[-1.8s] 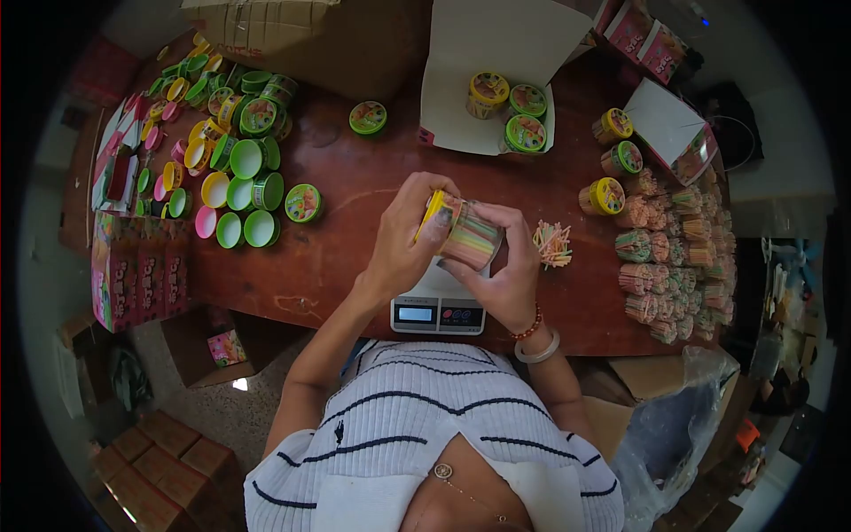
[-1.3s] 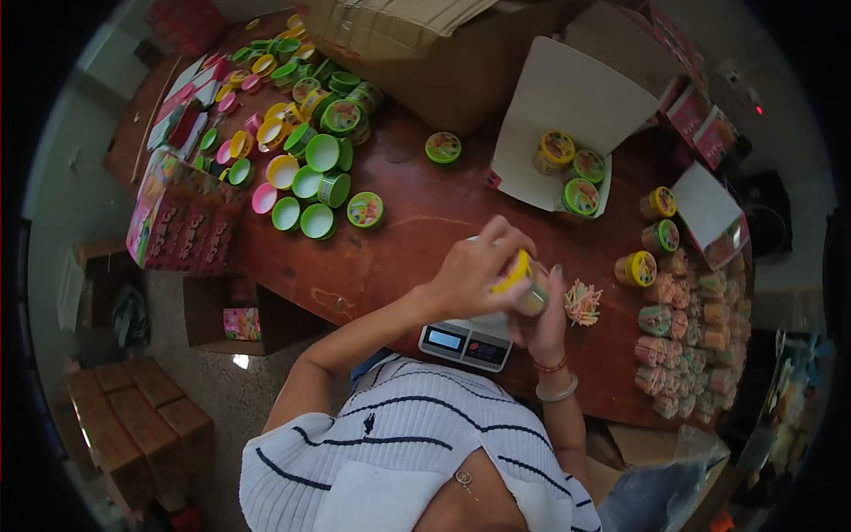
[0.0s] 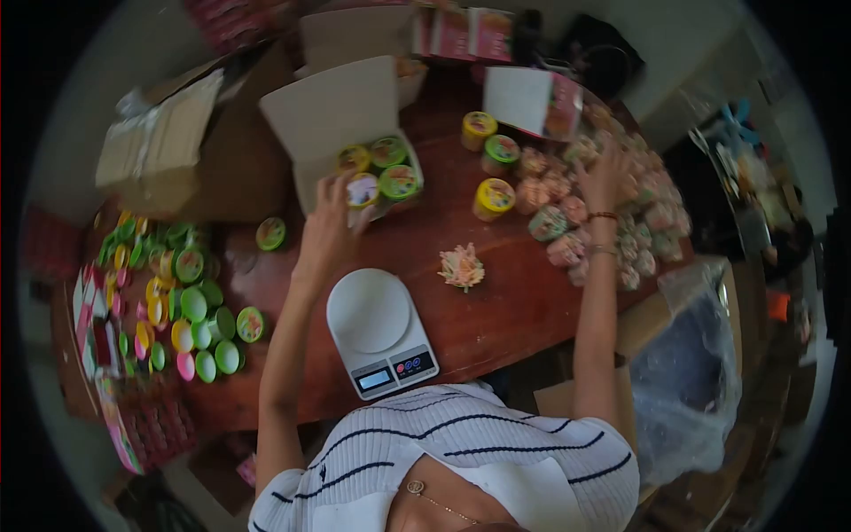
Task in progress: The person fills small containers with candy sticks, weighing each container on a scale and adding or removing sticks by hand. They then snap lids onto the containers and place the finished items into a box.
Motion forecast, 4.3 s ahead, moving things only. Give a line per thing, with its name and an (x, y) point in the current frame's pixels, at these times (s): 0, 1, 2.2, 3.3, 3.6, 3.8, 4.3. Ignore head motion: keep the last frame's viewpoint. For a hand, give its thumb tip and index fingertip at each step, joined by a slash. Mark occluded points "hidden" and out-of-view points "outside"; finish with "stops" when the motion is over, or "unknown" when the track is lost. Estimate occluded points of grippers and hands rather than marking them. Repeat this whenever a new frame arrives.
pink lid: (185, 366) (213, 337) (263, 322) (258, 322) stops
few candy sticks: hidden hidden (463, 267) (371, 293) (385, 297) (389, 303) hidden
left hand: (365, 208)/(348, 174) (231, 342)/(189, 321) (279, 330)/(251, 303) (273, 332)/(246, 305) stops
right hand: (577, 161)/(605, 142) (371, 336)/(368, 280) (465, 270)/(464, 255) (379, 291)/(374, 282) (398, 293)/(391, 284) (404, 300)/(395, 292) (416, 301)/(409, 271)

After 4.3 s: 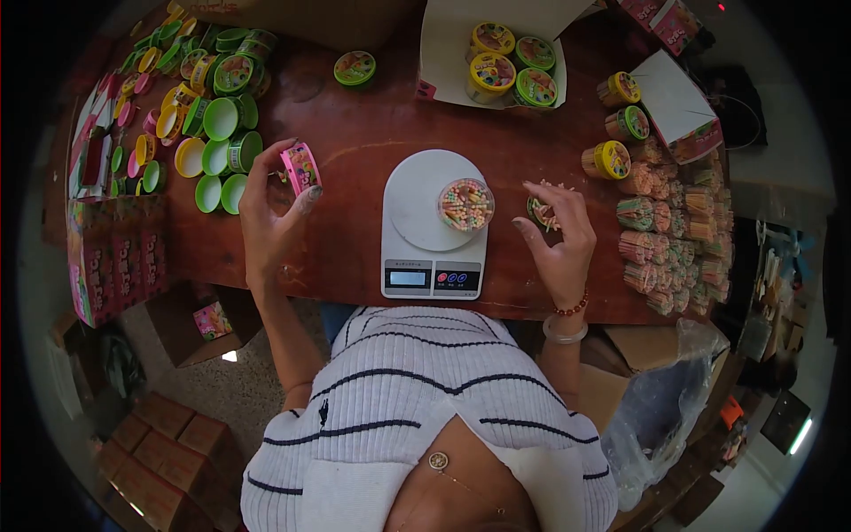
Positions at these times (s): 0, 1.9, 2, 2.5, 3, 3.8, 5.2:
pink lid: (300, 169) (475, 199) (483, 196) (521, 125) (475, 17) (449, 32) (449, 32)
clear cup of candy sticks: (465, 205) (495, 217) (504, 216) (533, 146) (469, 33) (444, 53) (444, 53)
clear cup of candy sticks: hidden hidden hidden hidden (705, 230) (434, 189) (424, 195)
left hand: (316, 187)/(294, 143) (507, 211)/(494, 167) (515, 204)/(502, 163) (553, 149)/(567, 104) (495, 29)/outside (152, 129)/(132, 116) (428, 235)/(436, 153)
right hand: (516, 221)/(530, 187) (567, 211)/(492, 197) (572, 226)/(522, 181) (606, 201)/(613, 187) (702, 220)/(716, 238) (452, 219)/(488, 158) (427, 192)/(434, 143)

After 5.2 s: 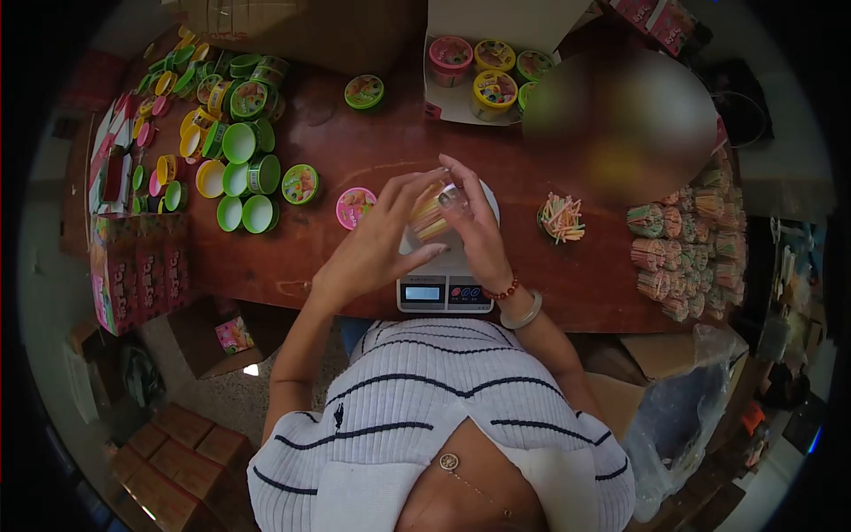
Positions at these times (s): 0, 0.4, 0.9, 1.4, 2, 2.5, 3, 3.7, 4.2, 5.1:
clear cup of candy sticks: (433, 213) (488, 200) (460, 208) (447, 225) (454, 228) stops
small bunch of yellowish candy sticks: hidden (495, 187) (487, 184) (463, 202) (565, 188) (554, 214) (524, 204) (560, 238) (534, 241) hidden
left hand: (438, 251)/(441, 173) (480, 234)/(493, 170) (467, 232)/(458, 173) (446, 222)/(445, 165) (460, 209)/(465, 186) (459, 222)/(451, 204) (498, 203)/(499, 177) (365, 228)/(349, 184) (373, 219)/(369, 185) (443, 238)/(442, 223)
right hand: (435, 210)/(441, 163) (519, 169)/(469, 150) (471, 196)/(458, 152) (449, 215)/(437, 170) (548, 191)/(525, 184) (557, 193)/(525, 202) (524, 198)/(486, 178) (553, 214)/(531, 199) (494, 230)/(494, 228) (519, 204)/(494, 177)

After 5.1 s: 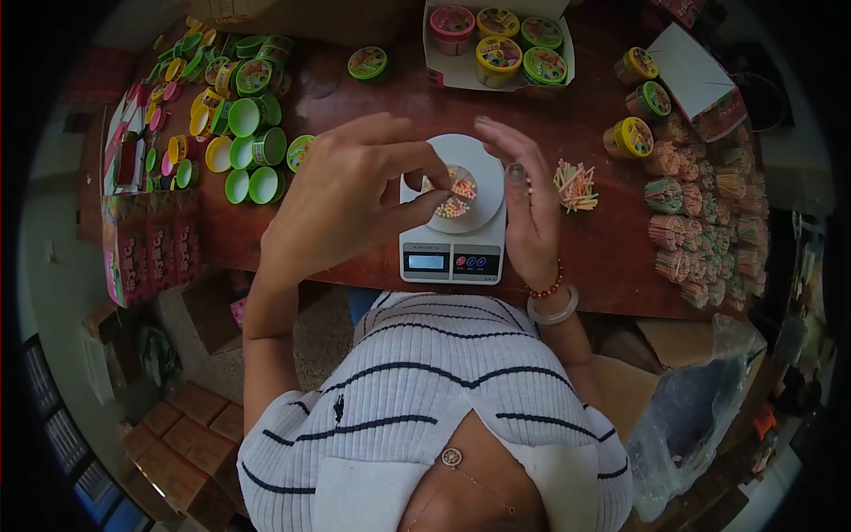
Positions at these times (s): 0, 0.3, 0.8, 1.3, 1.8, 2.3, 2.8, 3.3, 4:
pink lid: (356, 173) (353, 173) (360, 171) (447, 189) (468, 119) (475, 144) (493, 167) (498, 148) (495, 209)
clear cup of candy sticks: (452, 193) (452, 193) (452, 193) (454, 203) (491, 166) (500, 178) (520, 197) (522, 166) (491, 233)
left hand: (431, 191)/(430, 175) (394, 160)/(391, 129) (373, 203)/(362, 149) (460, 221)/(469, 162) (486, 122)/(475, 91) (500, 136)/(476, 112) (521, 184)/(520, 130) (532, 166)/(514, 108) (499, 231)/(510, 185)
right hand: (514, 157)/(489, 131) (553, 167)/(539, 199) (584, 190)/(571, 195) (518, 184)/(500, 181) (515, 134)/(456, 169) (536, 147)/(484, 161) (563, 129)/(496, 120) (577, 140)/(513, 121) (500, 181)/(450, 204)

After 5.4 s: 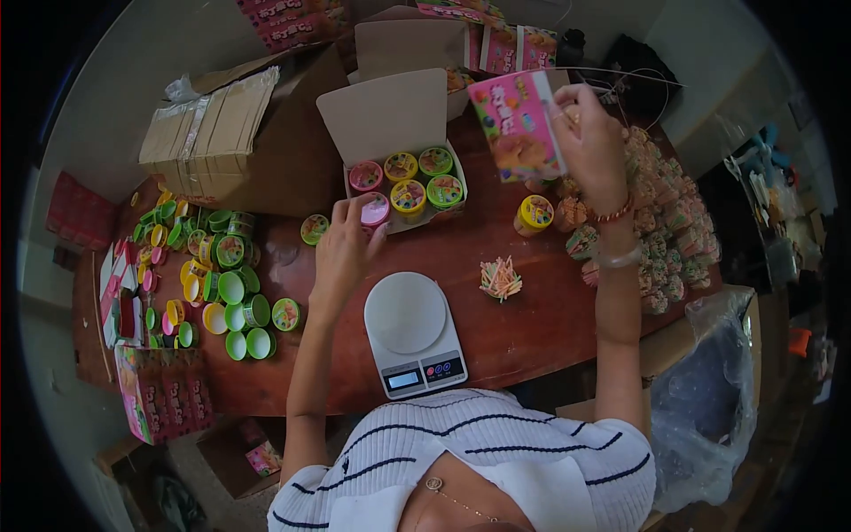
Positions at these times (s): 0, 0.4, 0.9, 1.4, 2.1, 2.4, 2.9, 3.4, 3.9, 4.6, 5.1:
clear cup of candy sticks: hidden (567, 214) (567, 214) (567, 214) (573, 214) (570, 211) (419, 265) (411, 241) (390, 316) (398, 315) (398, 315)
pink and white display box: (398, 162) (382, 146) (417, 92) (417, 92) (417, 92) (417, 92) (417, 92) (417, 92) (417, 92) hidden hidden
pink and white display box: (520, 126) (464, 188) (431, 190) (417, 196) (396, 203) stops
small bunch of orange candy sticks: hidden hidden hidden hidden hidden hidden (451, 272) (503, 306) (441, 303) (437, 301) (447, 285)
left hand: (383, 231)/(368, 199) (388, 223)/(361, 175) (331, 202)/(350, 191) (354, 224)/(352, 208) (316, 247)/(316, 224) (288, 266)/(291, 250) (430, 289)/(423, 229) (425, 262)/(406, 216) (387, 332)/(372, 289) (419, 309)/(415, 295) (393, 319)/(389, 293)
right hand: (550, 108)/(559, 98) (416, 249)/(413, 229) (358, 208)/(362, 203) (455, 215)/(471, 217) (570, 223)/(593, 205) (568, 221)/(580, 187) (434, 277)/(422, 242) (510, 257)/(509, 269) (468, 231)/(465, 259) (463, 233)/(453, 252) (417, 291)/(416, 282)

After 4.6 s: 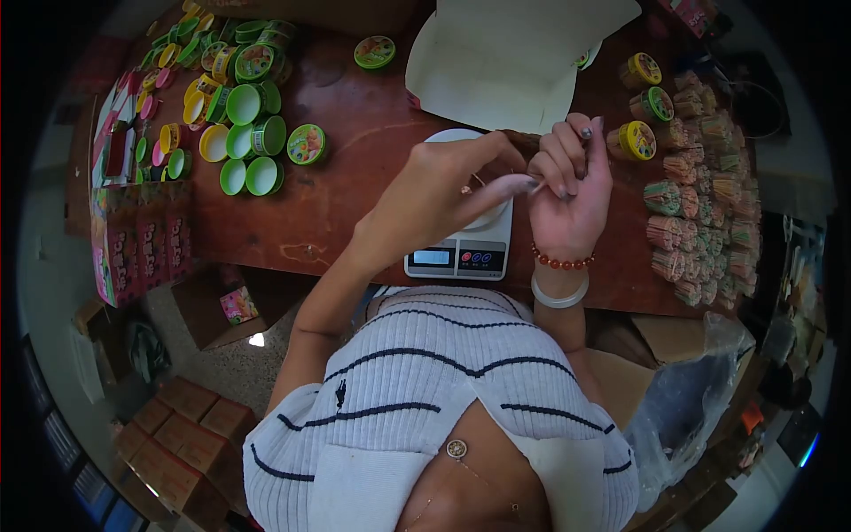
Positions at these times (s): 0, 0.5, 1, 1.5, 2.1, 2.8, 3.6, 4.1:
clear cup of candy sticks: (480, 209) (480, 209) (480, 209) (480, 209) (497, 120) (595, 109) (482, 176) (482, 176)
small bunch of orange candy sticks: (539, 186) (546, 170) (558, 177) (509, 173) (586, 209) (626, 156) (564, 196) (562, 192)
left hand: (517, 186)/(516, 167) (462, 184)/(470, 150) (478, 170)/(467, 161) (481, 150)/(482, 133) (507, 144)/(522, 87) (590, 137)/(614, 72) (457, 176)/(469, 112) (405, 148)/(406, 108)
right hand: (603, 123)/(591, 138) (506, 161)/(508, 150) (521, 163)/(524, 156) (487, 167)/(489, 142) (621, 163)/(606, 138) (570, 131)/(601, 105) (519, 199)/(535, 152) (521, 187)/(529, 153)

